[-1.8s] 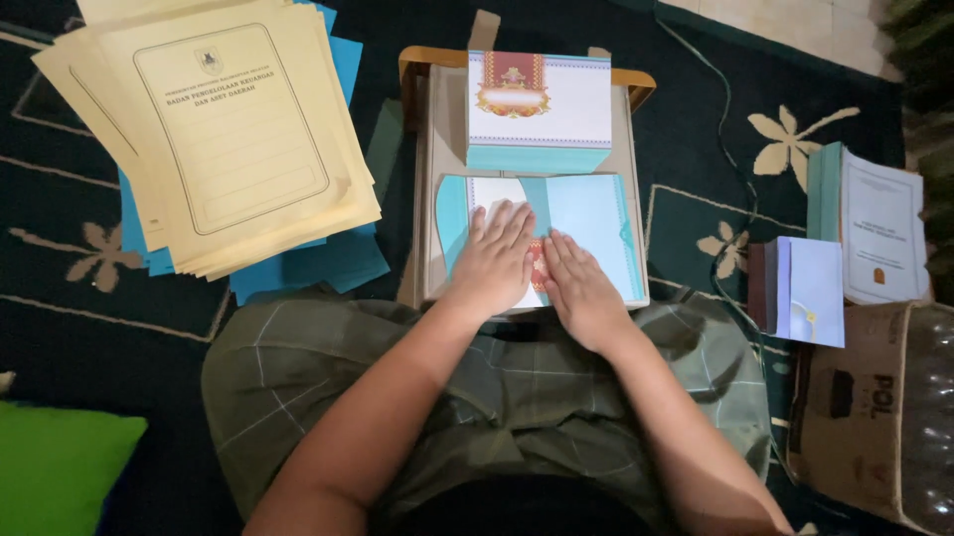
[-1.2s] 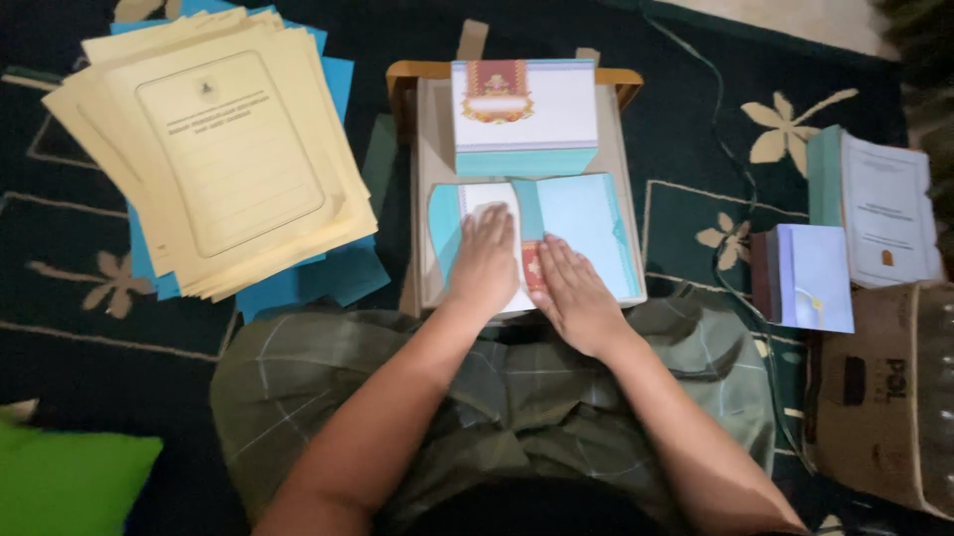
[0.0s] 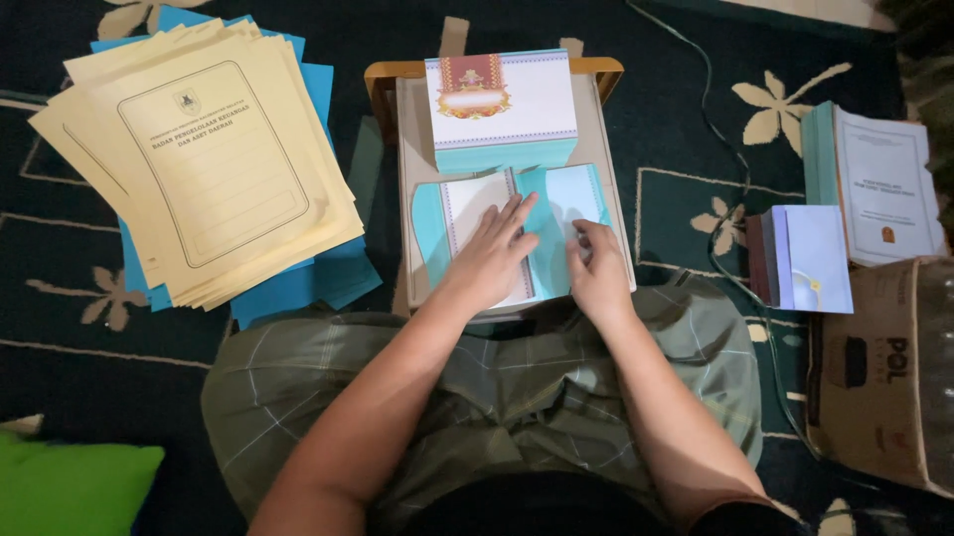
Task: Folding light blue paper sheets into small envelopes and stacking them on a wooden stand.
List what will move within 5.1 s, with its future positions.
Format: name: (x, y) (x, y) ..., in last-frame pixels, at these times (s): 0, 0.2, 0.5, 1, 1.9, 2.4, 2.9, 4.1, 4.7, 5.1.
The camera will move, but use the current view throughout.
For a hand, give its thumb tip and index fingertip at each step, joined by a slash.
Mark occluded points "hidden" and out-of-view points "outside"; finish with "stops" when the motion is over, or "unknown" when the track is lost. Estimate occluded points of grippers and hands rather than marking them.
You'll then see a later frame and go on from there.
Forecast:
light blue envelope sheet: (499, 238) (489, 238) (490, 244) (491, 246) (529, 231) (528, 105) (507, 93) stops
left hand: (515, 250)/(528, 244) (515, 243)/(525, 244) (512, 248)/(509, 209) (507, 245)/(505, 206) (471, 212)/(480, 213) (491, 163)/(459, 106) (480, 150)/(462, 122) (538, 240)/(531, 212) (538, 245)/(534, 220) (550, 236)/(537, 223)
right hand: (572, 242)/(575, 224) (568, 240)/(552, 227) (533, 265)/(546, 228) (520, 241)/(519, 201) (588, 254)/(610, 212) (593, 130)/(613, 75) (540, 144)/(574, 87) (602, 236)/(619, 218) (605, 236)/(622, 219) (579, 250)/(580, 229)

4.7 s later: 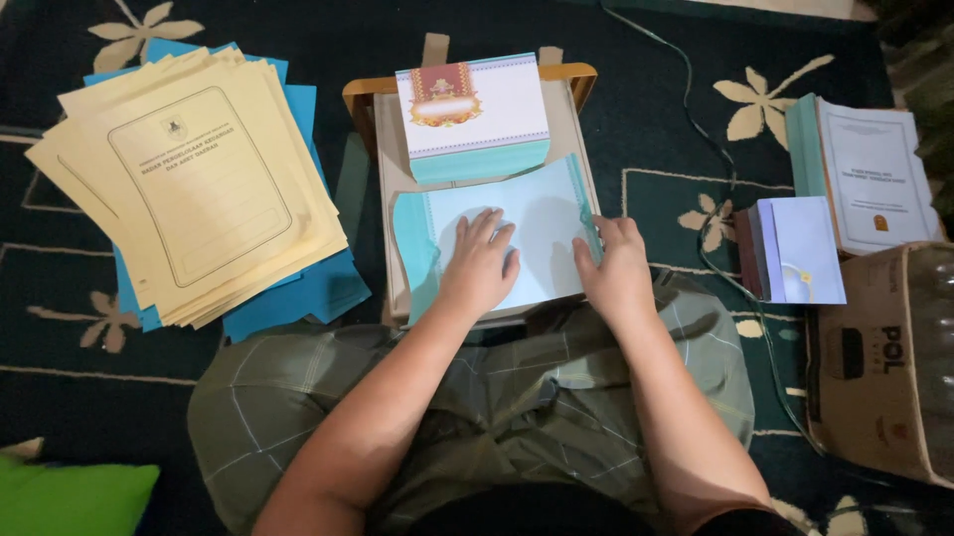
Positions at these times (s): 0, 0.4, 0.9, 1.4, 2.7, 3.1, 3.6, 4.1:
light blue envelope sheet: (499, 238) (489, 244) (475, 243) (461, 253) (444, 275) (490, 231) (470, 249) (475, 252)
left hand: (516, 253)/(512, 229) (525, 244)/(514, 231) (433, 188)/(458, 182) (498, 241)/(497, 209) (501, 306)/(502, 232) (440, 191)/(438, 187) (474, 246)/(475, 216) (495, 256)/(495, 222)
right hand: (580, 241)/(597, 223) (554, 256)/(556, 235) (529, 254)/(518, 235) (517, 269)/(504, 233) (583, 237)/(564, 219) (588, 231)/(562, 224) (521, 260)/(521, 246) (514, 240)/(497, 205)

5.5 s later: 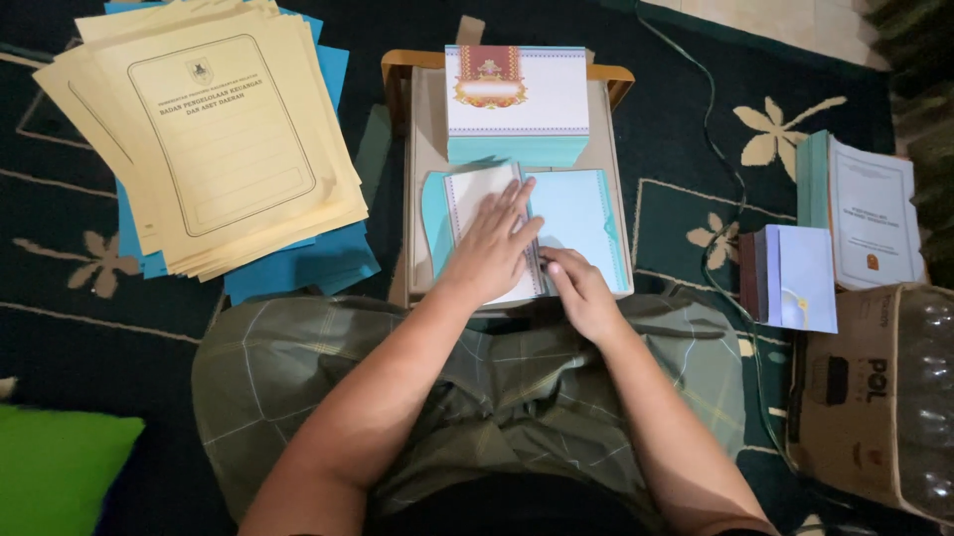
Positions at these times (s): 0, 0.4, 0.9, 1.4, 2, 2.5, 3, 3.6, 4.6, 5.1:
light blue envelope sheet: (495, 234) (493, 240) (491, 241) (489, 231) (545, 187) (530, 85) (523, 93) stops
light blue envelope sheet: (547, 234) (547, 234) (547, 234) (547, 234) (547, 234) (547, 234) (547, 234) (527, 227) (534, 229) (493, 230)
left hand: (521, 244)/(539, 223) (517, 241)/(508, 200) (508, 235)/(500, 197) (537, 301)/(542, 246) (500, 171)/(471, 123) (485, 143)/(471, 113) (490, 142)/(467, 117) (557, 243)/(551, 210) (543, 238)/(543, 216) (514, 200)/(496, 146)
right hand: (553, 266)/(538, 252) (529, 247)/(516, 209) (534, 302)/(529, 253) (614, 242)/(577, 229) (610, 209)/(630, 165) (591, 108)/(605, 68) (547, 146)/(588, 96) (603, 249)/(630, 230) (608, 249)/(628, 227) (538, 276)/(524, 252)

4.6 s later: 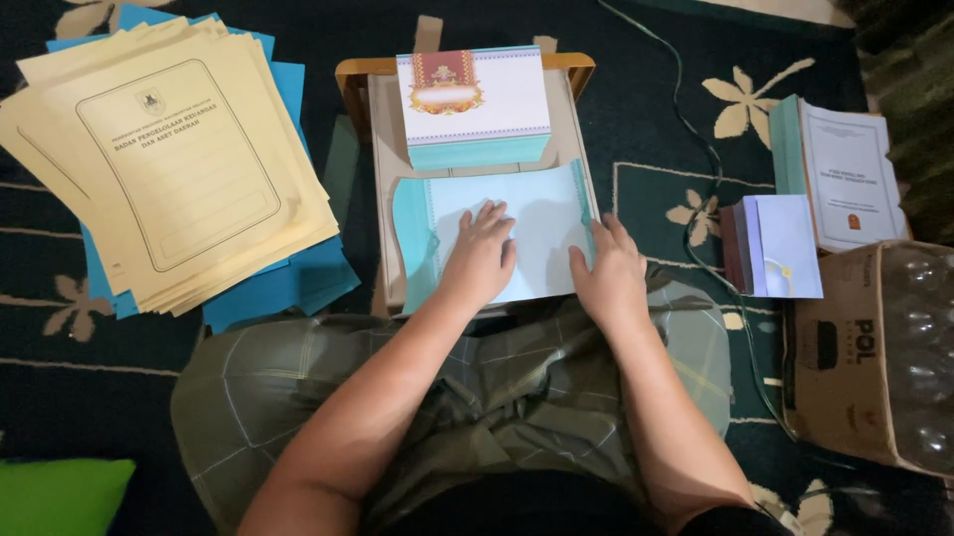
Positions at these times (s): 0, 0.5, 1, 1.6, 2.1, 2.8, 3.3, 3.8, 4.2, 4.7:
light blue envelope sheet: (496, 237) (451, 244) (455, 244) (467, 242) (453, 287) (475, 217) (446, 259) (451, 259) (450, 264) (466, 267)
left hand: (512, 242)/(511, 221) (477, 208)/(453, 156) (482, 234)/(486, 200) (496, 278)/(512, 237) (484, 308)/(483, 231) (430, 203)/(422, 191) (470, 245)/(473, 210) (475, 255)/(475, 211) (482, 255)/(473, 207) (483, 265)/(508, 254)
right hand: (576, 249)/(595, 225) (507, 283)/(492, 259) (502, 213)/(494, 180) (556, 239)/(566, 194) (587, 225)/(568, 205) (548, 238)/(546, 216) (502, 274)/(502, 240) (494, 227)/(480, 189) (519, 319)/(500, 264) (555, 264)/(528, 252)

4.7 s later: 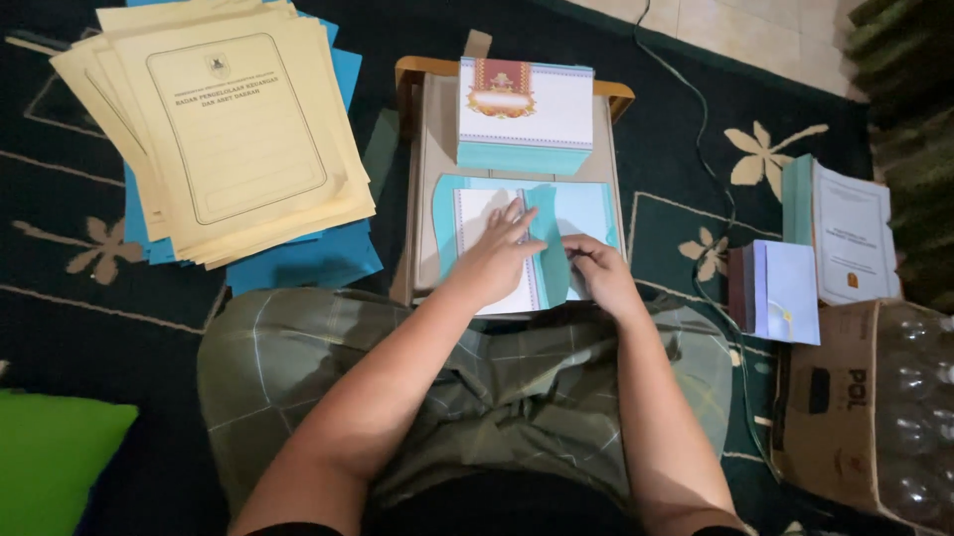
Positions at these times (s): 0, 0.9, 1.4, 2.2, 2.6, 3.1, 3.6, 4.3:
light blue envelope sheet: (507, 250) (497, 239) (489, 241) (500, 239) (552, 223) (556, 82) (534, 82) (526, 105)
light blue envelope sheet: (566, 235) (566, 235) (566, 235) (566, 235) (566, 235) (566, 235) (566, 235) (544, 200)
left hand: (516, 255)/(540, 248) (508, 232)/(507, 196) (512, 240)/(489, 188) (524, 329)/(518, 237) (521, 229)/(537, 235) (500, 109)/(463, 41) (493, 131)/(477, 101) (537, 185)/(543, 161)
right hand: (581, 264)/(557, 250) (529, 254)/(518, 225) (517, 257)/(520, 214) (541, 236)/(540, 212) (584, 232)/(582, 206) (599, 138)/(602, 118) (567, 126)/(602, 95) (605, 219)/(611, 212)

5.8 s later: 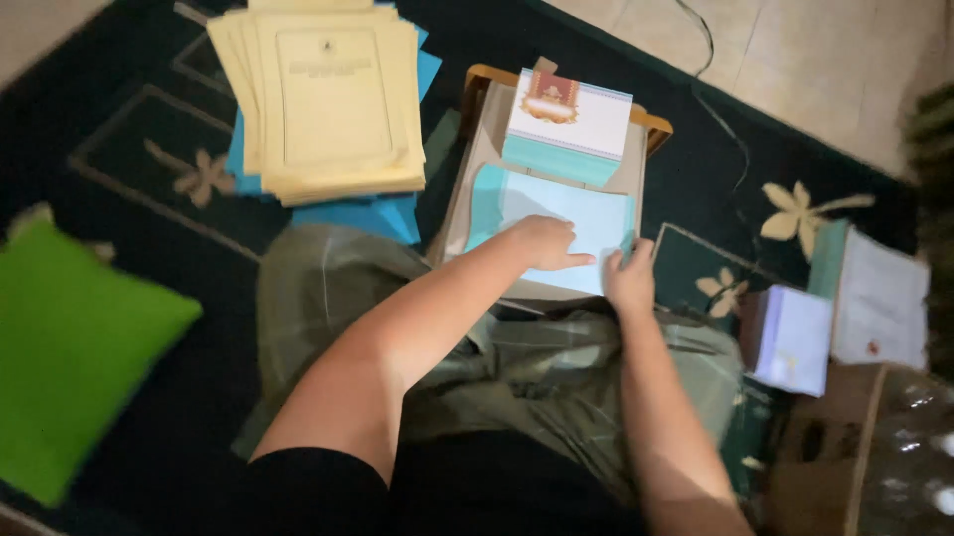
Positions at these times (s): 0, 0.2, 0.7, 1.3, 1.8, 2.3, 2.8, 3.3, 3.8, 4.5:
light blue envelope sheet: (553, 231) (523, 242) (485, 244) (478, 245) (477, 254) (473, 258) (469, 257) (462, 254) (432, 260) (435, 268)
left hand: (596, 258)/(567, 237) (530, 253)/(539, 242) (476, 243)/(484, 229) (461, 235)/(453, 213) (419, 244)/(377, 239) (425, 256)/(384, 223) (493, 265)/(485, 241) (489, 262)/(488, 246) (469, 254)/(465, 224) (461, 264)/(464, 233)
right hand: (620, 249)/(633, 243) (597, 242)/(610, 230) (561, 241)/(568, 231) (554, 241)/(563, 233) (556, 242)/(562, 240) (558, 249)/(558, 247) (544, 255)/(552, 248) (547, 246)/(532, 244) (478, 293)/(471, 263) (473, 290)/(477, 253)

